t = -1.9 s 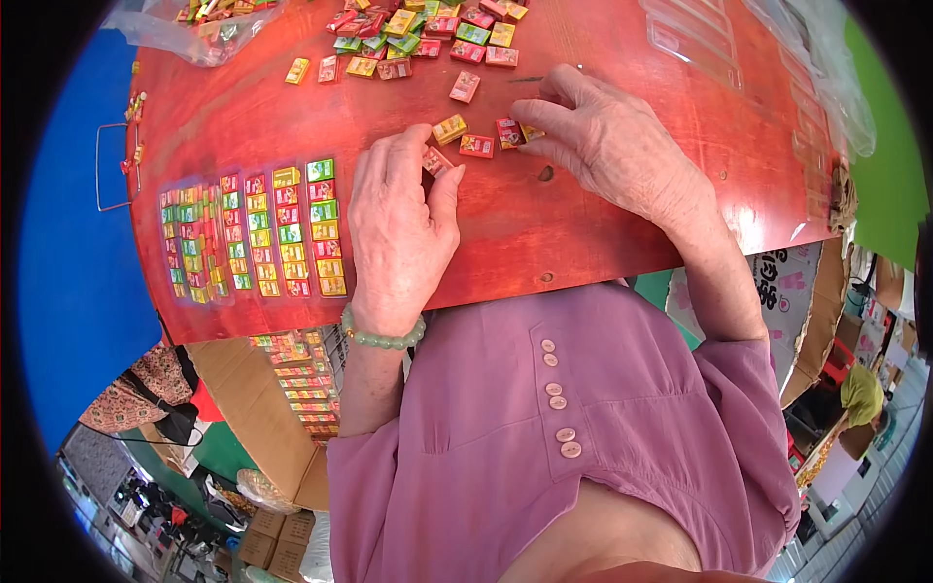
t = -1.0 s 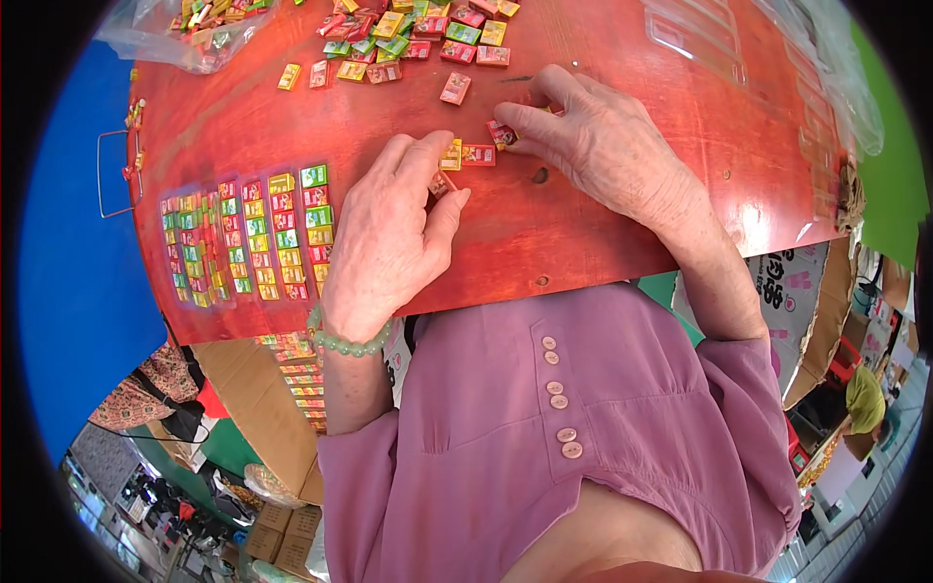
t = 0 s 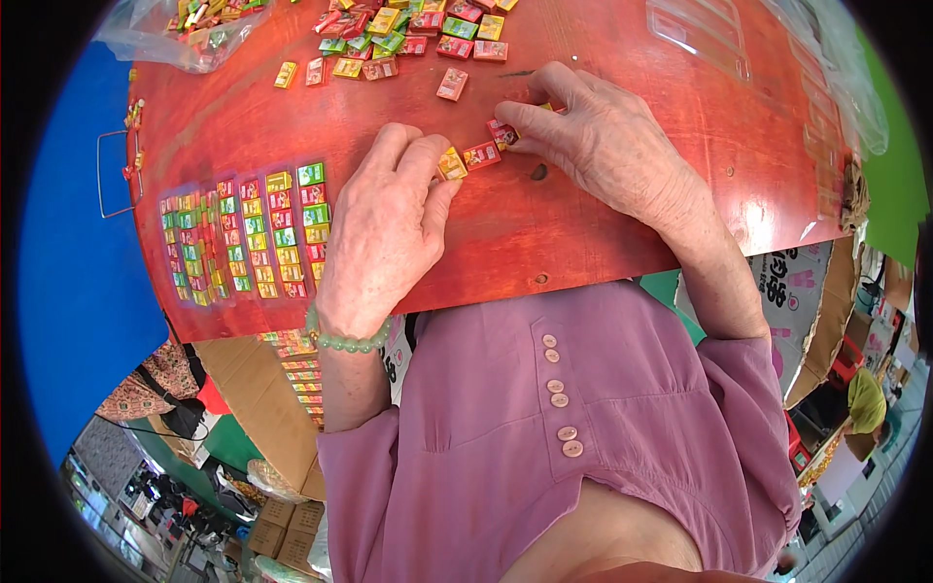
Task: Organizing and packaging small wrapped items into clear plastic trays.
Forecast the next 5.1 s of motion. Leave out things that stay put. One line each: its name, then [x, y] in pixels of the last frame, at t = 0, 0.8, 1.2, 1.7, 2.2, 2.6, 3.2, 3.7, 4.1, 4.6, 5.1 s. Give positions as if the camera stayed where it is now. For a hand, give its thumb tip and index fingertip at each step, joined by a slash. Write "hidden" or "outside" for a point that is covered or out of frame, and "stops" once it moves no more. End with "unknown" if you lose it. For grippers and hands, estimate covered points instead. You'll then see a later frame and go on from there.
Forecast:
yellow wrapped candy: [452, 163] [470, 156] [474, 156] hidden hidden hidden hidden [665, 26] [664, 25] [669, 28] hidden
red wrapped candy: [481, 154] [484, 144] [486, 140] [488, 152] [500, 149] [599, 82] [697, 32] [698, 29] [702, 30] [698, 34] hidden
red wrapped candy: [501, 133] [508, 133] [509, 138] [510, 141] [513, 147] [572, 116] [689, 40] [691, 37] [694, 38] [698, 41] hidden
yellow wrapped candy: hidden hidden [526, 138] [530, 132] [531, 142] [593, 122] [703, 47] [706, 44] [709, 45] [712, 47] hidden
clear plastic candy tray: [697, 45] [697, 45] [697, 45] [697, 45] [697, 45] [697, 45] [697, 45] [697, 33] [699, 34] [699, 38] [608, 154]
left hand: [448, 183]/[442, 147] [462, 173]/[458, 137] [482, 170]/[472, 125] [501, 172]/[489, 124] [498, 166]/[494, 130] [551, 136]/[555, 98] [678, 45]/[674, 27] [677, 46]/[677, 15] [661, 66]/[662, 31] [666, 70]/[666, 44] [601, 190]/[609, 141]
right hand: [524, 145]/[510, 112] [525, 149]/[518, 114] [528, 157]/[518, 115] [550, 162]/[537, 113] [553, 155]/[545, 120] [600, 143]/[602, 109] [705, 57]/[709, 40] [707, 56]/[715, 31] [708, 86]/[725, 53] [698, 97]/[724, 54] [643, 185]/[645, 131]

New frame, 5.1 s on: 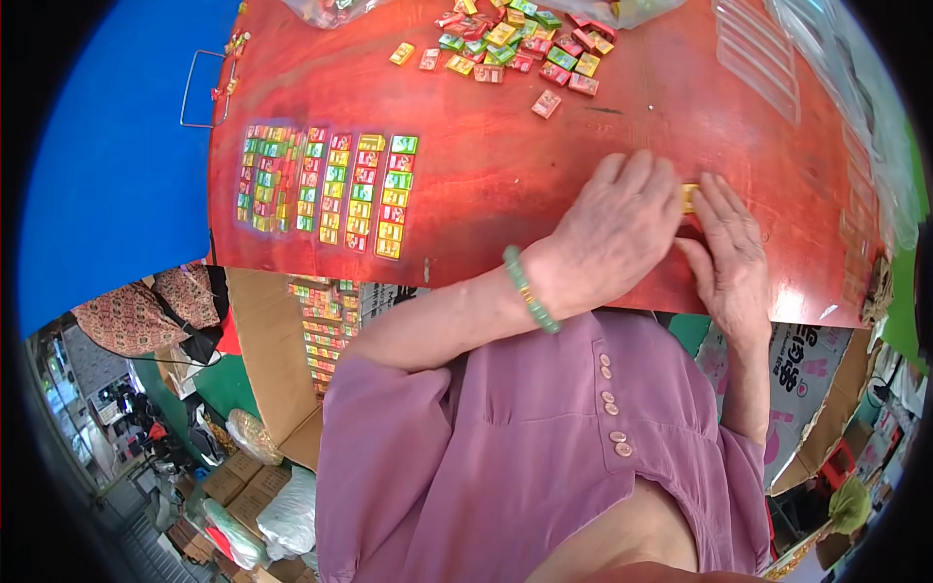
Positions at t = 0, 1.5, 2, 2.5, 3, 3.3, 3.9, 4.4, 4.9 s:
clear plastic candy tray: [663, 197] [434, 202] [422, 227] [403, 211] [379, 217] [375, 203] [382, 215] [341, 198] [346, 209]
filled clear candy tray: [395, 197] [395, 197] [395, 197] [395, 197] [384, 214] [380, 200] [387, 213] hidden hidden
filled clear candy tray: [362, 192] [362, 192] [362, 192] [362, 192] [362, 192] [362, 192] [368, 211] hidden hidden
filled clear candy tray: [334, 188] [334, 188] [334, 188] [334, 188] [334, 188] [334, 188] [334, 188] [334, 188] [347, 208]
left hand: [651, 228]/[666, 187] [428, 296]/[392, 269] [408, 289]/[387, 273] [403, 285]/[371, 260] [382, 282]/[352, 262] [381, 275]/[346, 253] [385, 282]/[352, 261] [346, 253]/[312, 237] [356, 265]/[327, 247]
right hand: [688, 235]/[699, 186] [465, 145]/[469, 120] [450, 160]/[465, 157] [429, 140]/[449, 135] [400, 137]/[406, 134] [394, 132]/[400, 127] [392, 160]/[403, 143] [343, 144]/[359, 135] [342, 149]/[365, 139]

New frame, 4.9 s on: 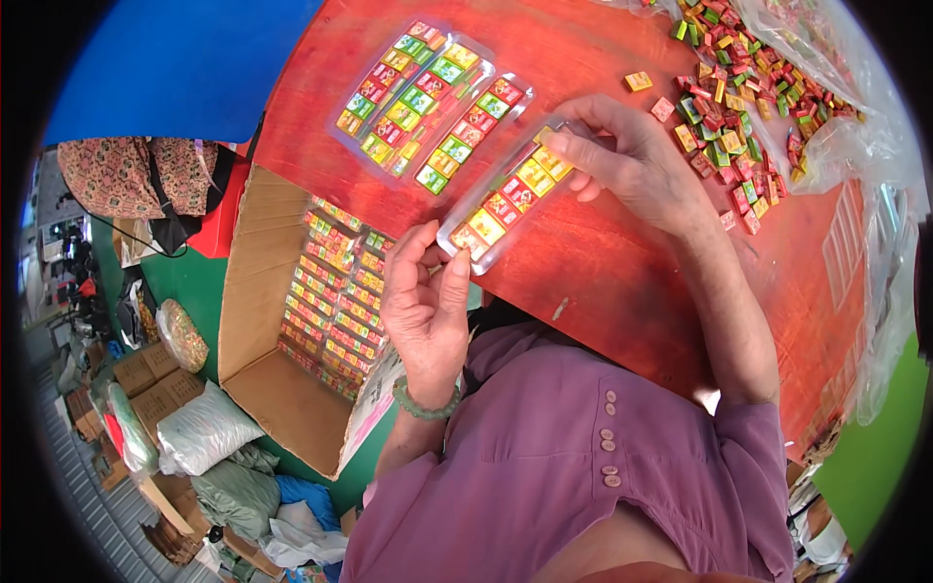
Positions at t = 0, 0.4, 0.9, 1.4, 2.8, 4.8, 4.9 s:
clear plastic candy tray: [510, 201] [465, 147] [466, 151] [464, 151] [442, 142] [469, 141] [469, 141]
left hand: [464, 257]/[436, 218] [424, 209]/[394, 182] [438, 217]/[399, 183] [455, 216]/[377, 178] [447, 197]/[393, 147] [706, 227]/[733, 194] [715, 203]/[743, 165]
right hand: [544, 134]/[544, 130] [494, 78]/[501, 82] [495, 85]/[505, 91] [485, 83]/[509, 86] [475, 97]/[487, 90] [724, 267]/[744, 235] [726, 251]/[755, 214]

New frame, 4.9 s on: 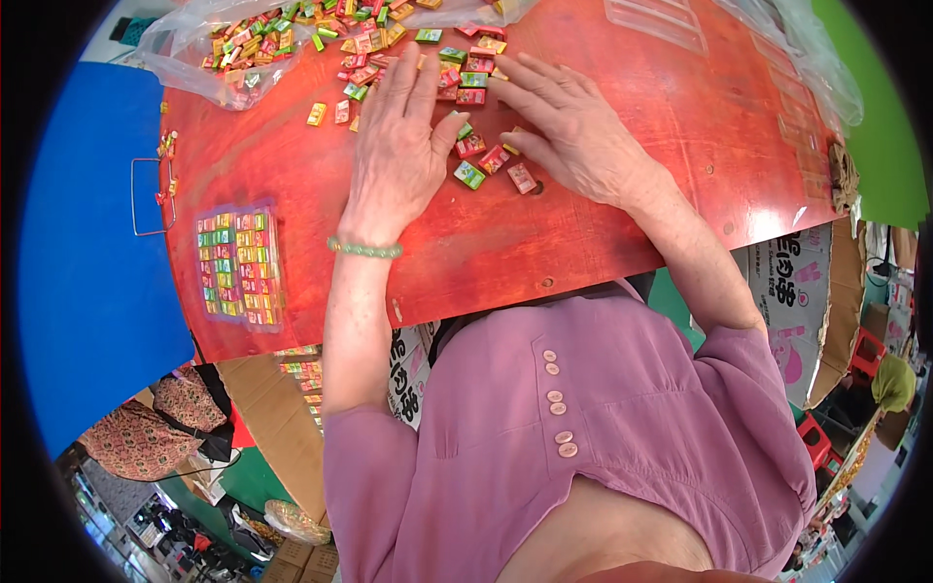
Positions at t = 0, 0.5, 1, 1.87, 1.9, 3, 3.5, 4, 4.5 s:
green wrapped candy: [469, 175] [469, 175] [469, 175] [469, 175] [469, 175] [450, 155] hidden hidden hidden
green wrapped candy: [464, 130] [439, 117] [428, 119] [460, 192] [463, 192] hidden hidden hidden hidden
red wrapped candy: [469, 146] [469, 146] [469, 146] [469, 146] [469, 146] [469, 146] [491, 148] [504, 145] hidden
red wrapped candy: [494, 159] [494, 159] [494, 159] [494, 159] [494, 159] [501, 157] [574, 130] [554, 109] [586, 75]
pink wrapped candy: [522, 178] [522, 178] [522, 178] [515, 179] [514, 181] hidden [590, 135] hidden hidden
yellow wrapped candy: [512, 143] [512, 143] [530, 152] [534, 177] [534, 178] hidden [604, 145] hidden hidden
pink wrapped candy: [512, 95] [527, 105] [541, 115] [543, 111] [543, 111] [543, 111] [543, 111] [540, 104] [568, 72]
left hand: [456, 113]/[442, 63] [429, 106]/[430, 82] [430, 140]/[432, 118] [457, 210]/[451, 176] [460, 213]/[453, 178] [449, 169]/[449, 140] [476, 168]/[478, 134] [501, 165]/[499, 131] [508, 147]/[494, 132]
right hand: [509, 132]/[493, 79] [512, 146]/[505, 116] [553, 162]/[546, 138] [530, 197]/[528, 166] [528, 198]/[525, 167] [501, 171]/[506, 137] [576, 142]/[583, 116] [540, 119]/[560, 98] [575, 81]/[586, 61]

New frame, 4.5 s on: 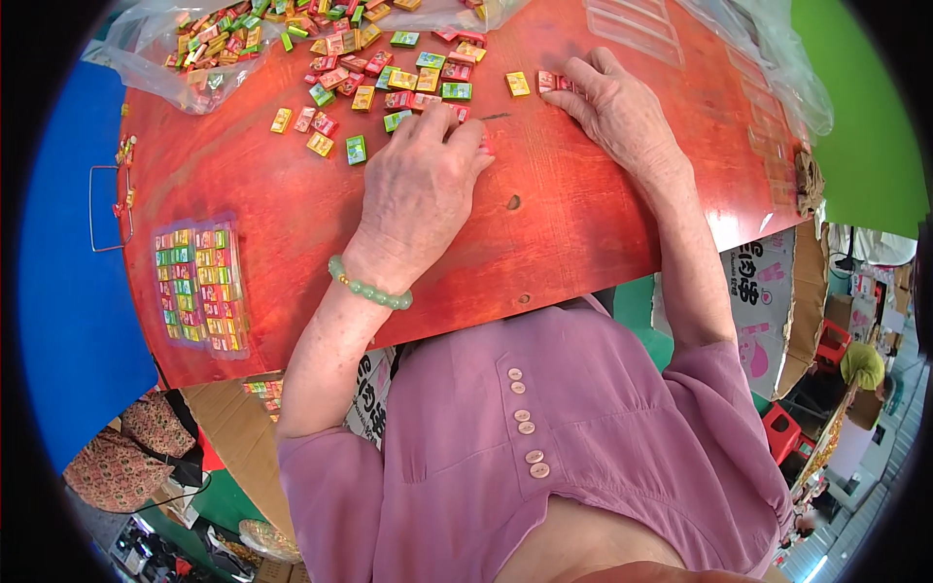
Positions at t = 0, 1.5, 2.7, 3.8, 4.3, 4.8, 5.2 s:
red wrapped candy: [564, 85] [565, 153] [563, 155] [549, 167] [600, 92] [635, 40] [634, 49]
pink wrapped candy: [547, 82] [548, 158] [546, 160] [532, 170] [564, 133] [622, 36] [619, 48]
yellow wrapped candy: [518, 83] [518, 83] [537, 161] [527, 165] [557, 128] [612, 31] [611, 42]
left hand: [483, 159]/[470, 143] [490, 203]/[493, 149] [497, 190]/[502, 152] [500, 186]/[514, 148] [537, 142]/[549, 114] [600, 37]/[604, 22] [603, 49]/[606, 30]
right hand: [552, 90]/[564, 70] [607, 183]/[573, 125] [583, 173]/[573, 137] [555, 187]/[555, 146] [578, 148]/[586, 118] [633, 46]/[638, 28] [638, 56]/[639, 37]

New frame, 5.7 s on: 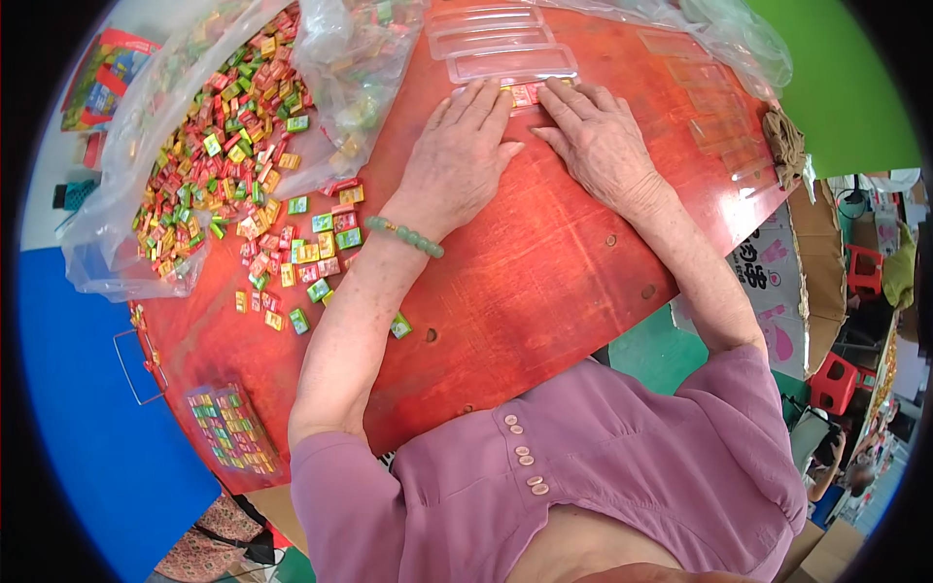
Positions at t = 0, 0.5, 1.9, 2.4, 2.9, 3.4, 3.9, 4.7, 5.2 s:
clear plastic candy tray: [522, 96] [528, 219] [519, 344] [519, 344] [519, 344] [519, 344] [519, 344] hidden hidden
red wrapped candy: [534, 93] hidden [532, 351] [532, 351] [532, 351] [532, 351] [532, 351] hidden hidden
pink wrapped candy: [520, 95] hidden [523, 346] [523, 346] [523, 346] [523, 346] [523, 346] hidden hidden
yellow wrapped candy: [507, 96] hidden [511, 342] [511, 342] [511, 342] [511, 342] [511, 342] hidden hidden
yellow wrapped candy: [334, 300] [334, 300] [334, 300] [334, 300] [334, 300] [334, 300] [345, 295] [381, 330] [395, 335]
green wrapped candy: [319, 290] [319, 290] [319, 290] [319, 290] [319, 290] [319, 290] [318, 289] [357, 322] [357, 322]
pink wrapped candy: hidden hidden [317, 281] [317, 281] [317, 281] [317, 281] [317, 281] [353, 381] [359, 381]
left hand: [513, 145]/[507, 91] [513, 274]/[507, 207] [394, 386]/[366, 365] [389, 382]/[368, 364] [393, 381]/[370, 362] [383, 372]/[364, 356] [349, 300]/[331, 274] [381, 367]/[350, 343] [389, 371]/[359, 355]
right hand: [543, 131]/[542, 91] [559, 245]/[555, 193] [719, 351]/[680, 282] [735, 457]/[734, 402] [762, 523]/[792, 538] unknown

